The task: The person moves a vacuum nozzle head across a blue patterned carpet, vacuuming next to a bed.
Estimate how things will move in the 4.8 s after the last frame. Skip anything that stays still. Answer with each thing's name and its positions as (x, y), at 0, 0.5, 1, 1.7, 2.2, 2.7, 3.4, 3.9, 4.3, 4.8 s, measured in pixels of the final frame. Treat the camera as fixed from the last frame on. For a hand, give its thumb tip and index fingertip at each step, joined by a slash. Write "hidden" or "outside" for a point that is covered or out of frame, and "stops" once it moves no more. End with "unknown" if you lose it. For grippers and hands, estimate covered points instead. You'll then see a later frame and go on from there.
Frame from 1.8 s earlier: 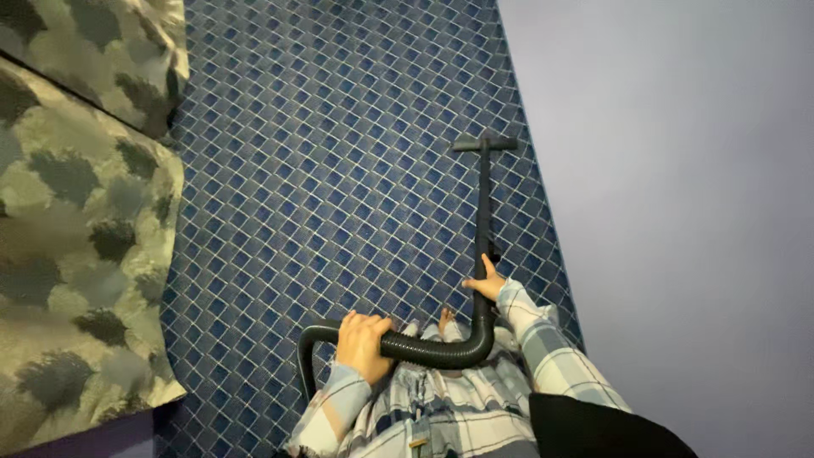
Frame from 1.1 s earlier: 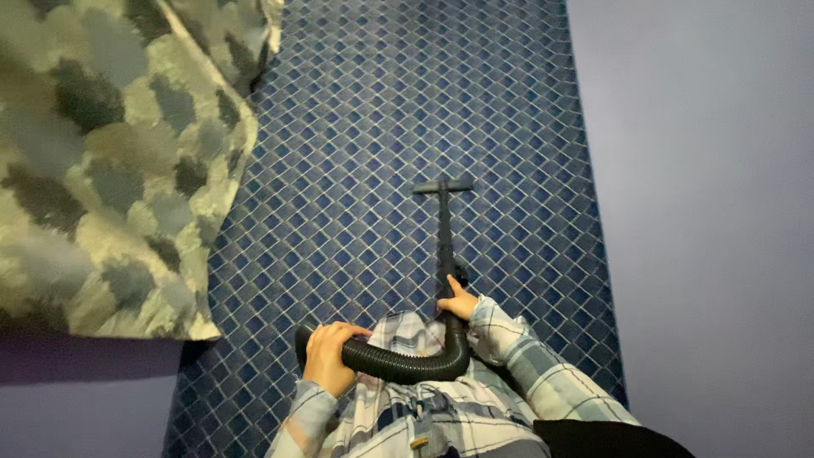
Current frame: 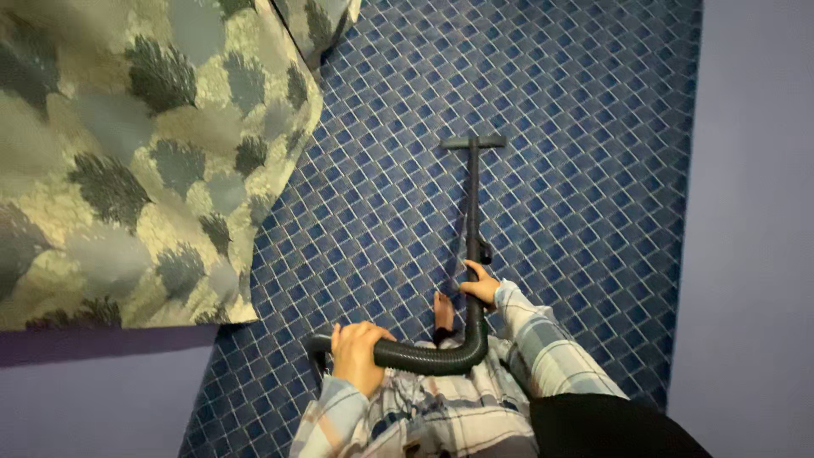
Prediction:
black vacuum wand with hose and nozzle: (473, 242) (468, 230) (415, 261) (371, 266) (387, 227) (408, 207) (350, 232) (326, 257) (350, 244) (374, 219)
left hand: (378, 352)/(391, 341) (364, 353)/(373, 337) (288, 386)/(294, 372) (251, 399)/(256, 380) (280, 353)/(283, 340) (306, 341)/(310, 329) (242, 374)/(235, 358) (215, 399)/(216, 375) (244, 387)/(243, 368) (289, 358)/(288, 348)
right hand: (457, 286)/(461, 258) (448, 270)/(454, 243) (403, 300)/(408, 275) (366, 294)/(380, 282) (384, 280)/(419, 249) (403, 258)/(438, 228) (354, 279)/(388, 249) (333, 296)/(352, 270) (350, 292)/(380, 260) (382, 263)/(408, 232)

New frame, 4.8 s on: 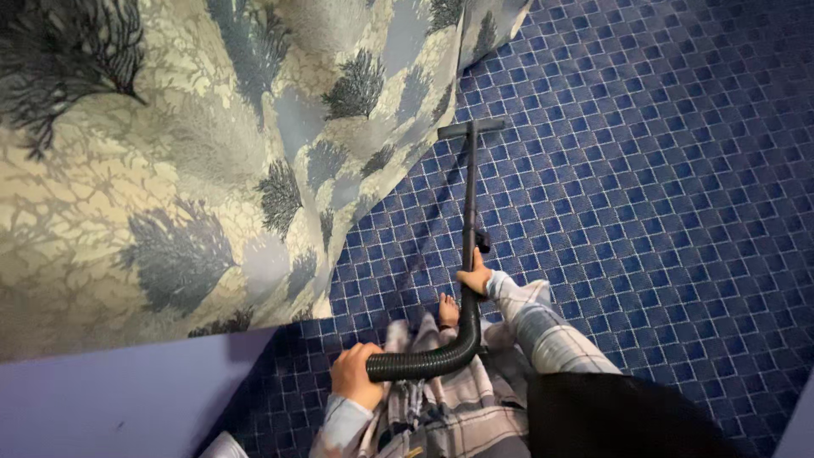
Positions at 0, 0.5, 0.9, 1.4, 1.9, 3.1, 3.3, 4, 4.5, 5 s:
black vacuum wand with hose and nozzle: (469, 234) (473, 263) (493, 302) (529, 283) (543, 255) (566, 294) (581, 311) (597, 293) (609, 283) (617, 318)
left hand: (379, 369)/(381, 359) (374, 389)/(385, 370) (399, 417)/(411, 402) (429, 384)/(444, 372) (452, 361)/(460, 354) (467, 365)/(465, 318) (488, 378)/(495, 332) (512, 361)/(520, 350) (522, 378)/(530, 363) (532, 399)/(541, 387)
right hand: (456, 275)/(483, 246) (461, 292)/(477, 268) (478, 328)/(475, 313) (503, 309)/(517, 282) (509, 292)/(525, 260) (542, 318)/(553, 295) (557, 332)/(562, 312) (555, 318)/(582, 299) (563, 307)/(591, 288) (580, 340)/(595, 317)

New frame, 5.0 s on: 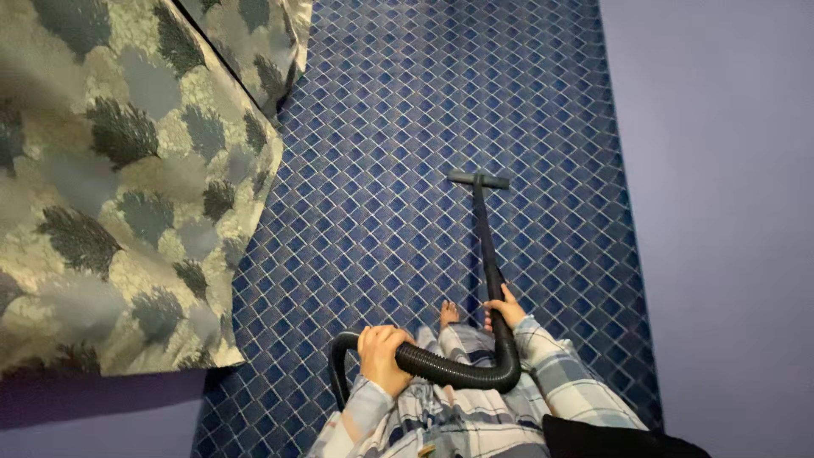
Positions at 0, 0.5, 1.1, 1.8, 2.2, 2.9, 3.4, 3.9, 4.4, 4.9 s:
black vacuum wand with hose and nozzle: (491, 267) (532, 305) (548, 276) (544, 242) (509, 269) (450, 291) (461, 264) (464, 245) (423, 277) (386, 293)
left hand: (410, 361)/(410, 346) (456, 392)/(455, 375) (488, 360)/(487, 343) (473, 345)/(476, 331) (416, 364)/(424, 345) (364, 373)/(355, 339) (377, 350)/(348, 338) (374, 345)/(349, 341) (331, 366)/(304, 366) (307, 383)/(285, 381)
right hand: (483, 301)/(501, 278) (530, 340)/(542, 314) (536, 324)/(548, 291) (524, 287)/(539, 255) (490, 308)/(510, 277) (449, 331)/(462, 294) (456, 310)/(468, 269) (456, 287)/(470, 252) (418, 319)/(430, 279) (389, 335)/(398, 295)

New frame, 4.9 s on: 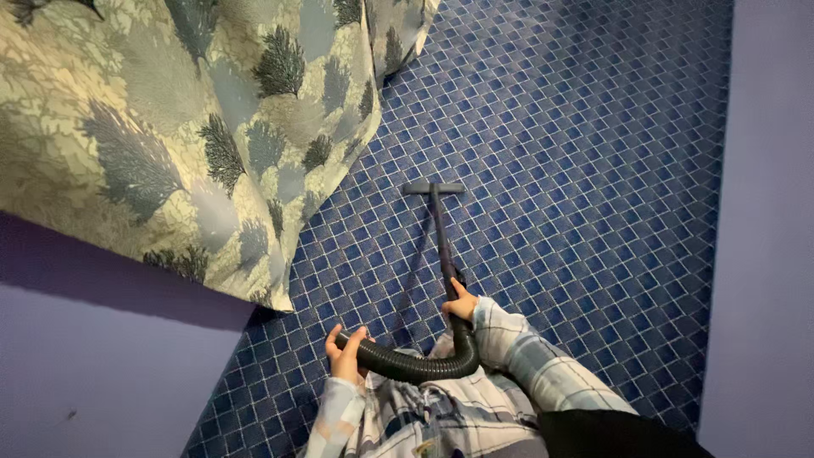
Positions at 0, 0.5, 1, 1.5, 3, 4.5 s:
black vacuum wand with hose and nozzle: (448, 267) (454, 242) (455, 211) (453, 221) (526, 222) (574, 283)
left hand: (361, 331)/(338, 326) (360, 321)/(336, 319) (363, 309)/(347, 315) (357, 304)/(346, 299) (440, 299)/(423, 287) (496, 305)/(486, 286)
right hand: (441, 308)/(453, 273) (442, 286)/(458, 254) (447, 254)/(461, 223) (444, 258)/(457, 230) (510, 251)/(523, 236) (563, 308)/(571, 297)

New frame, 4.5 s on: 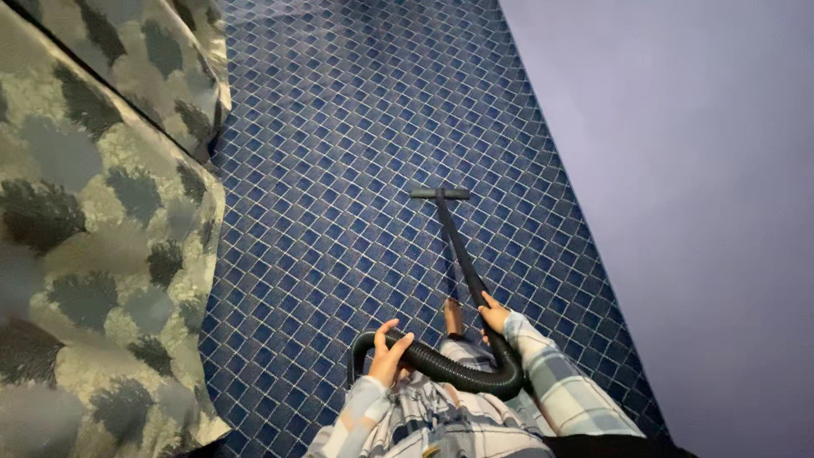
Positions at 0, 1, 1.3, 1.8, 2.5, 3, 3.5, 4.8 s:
black vacuum wand with hose and nozzle: (473, 280) (460, 233) (463, 243) (509, 267) (547, 244) (545, 225) (498, 252) (466, 261)
left hand: (409, 338)/(396, 321) (386, 288)/(377, 283) (387, 296)/(374, 289) (435, 293)/(421, 293) (477, 281)/(441, 291) (459, 276)/(434, 288) (405, 299)/(392, 303) (382, 339)/(357, 344)
right hand: (477, 306)/(481, 289) (457, 253)/(465, 239) (458, 271)/(469, 250) (507, 291)/(514, 275) (538, 285)/(549, 259) (528, 262)/(541, 234) (483, 288)/(498, 256) (462, 298)/(472, 265)

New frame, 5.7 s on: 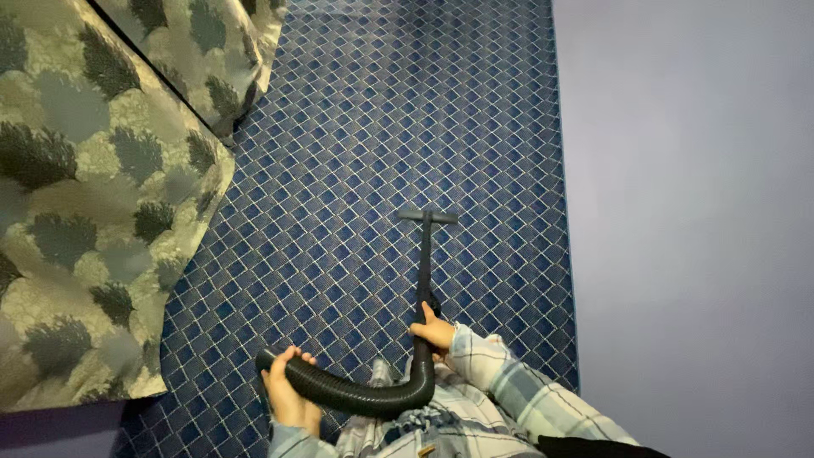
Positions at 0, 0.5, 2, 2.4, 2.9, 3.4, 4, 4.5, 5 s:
black vacuum wand with hose and nozzle: (424, 290) (433, 280) (397, 283) (380, 306) (381, 279) (395, 252) (363, 272) (338, 297) (340, 280)
left hand: (288, 348)/(288, 349) (318, 336)/(289, 347) (277, 351)/(271, 355) (222, 387)/(220, 389) (242, 375)/(210, 410) (295, 354)/(267, 368) (223, 370)/(225, 375) (191, 402)/(204, 400) (205, 385)/(208, 391)
right hand: (408, 330)/(426, 302) (425, 321)/(445, 293) (390, 325)/(400, 293) (366, 351)/(392, 315) (371, 333)/(383, 306) (387, 297)/(408, 266) (353, 317)/(379, 286) (331, 343)/(356, 309) (338, 328)/(364, 296)

